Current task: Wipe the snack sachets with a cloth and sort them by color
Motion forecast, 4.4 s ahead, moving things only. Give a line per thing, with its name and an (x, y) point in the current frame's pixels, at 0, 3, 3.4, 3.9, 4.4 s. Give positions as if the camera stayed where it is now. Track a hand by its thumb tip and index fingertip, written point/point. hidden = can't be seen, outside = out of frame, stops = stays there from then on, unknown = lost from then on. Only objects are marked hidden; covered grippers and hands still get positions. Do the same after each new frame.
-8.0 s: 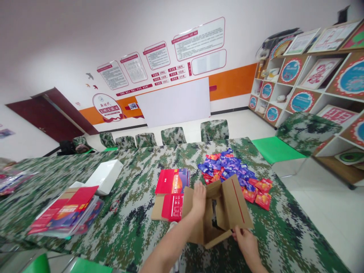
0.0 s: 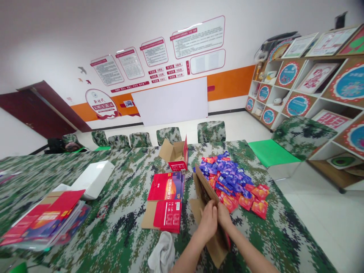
red printed cardboard box: (209, 216) (225, 228) (226, 228) (222, 227) (218, 226)
left hand: (214, 210)/(215, 204) (227, 234)/(215, 212) (229, 243)/(217, 212) (239, 219)/(237, 215) (179, 190)/(181, 189)
right hand: (215, 205)/(213, 205) (254, 237)/(290, 241) (261, 233)/(273, 221) unknown

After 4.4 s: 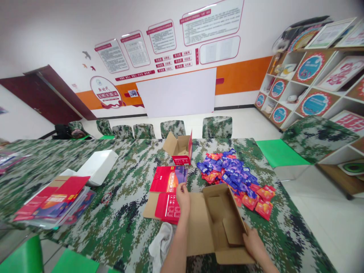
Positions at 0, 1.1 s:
left hand: (184, 186)/(185, 184) (182, 198)/(178, 191)

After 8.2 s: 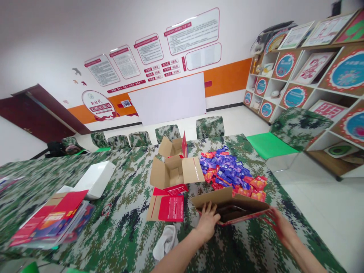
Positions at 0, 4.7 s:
red printed cardboard box: (234, 208) (229, 230)
left hand: (215, 226)/(220, 220) (205, 220)/(206, 216)

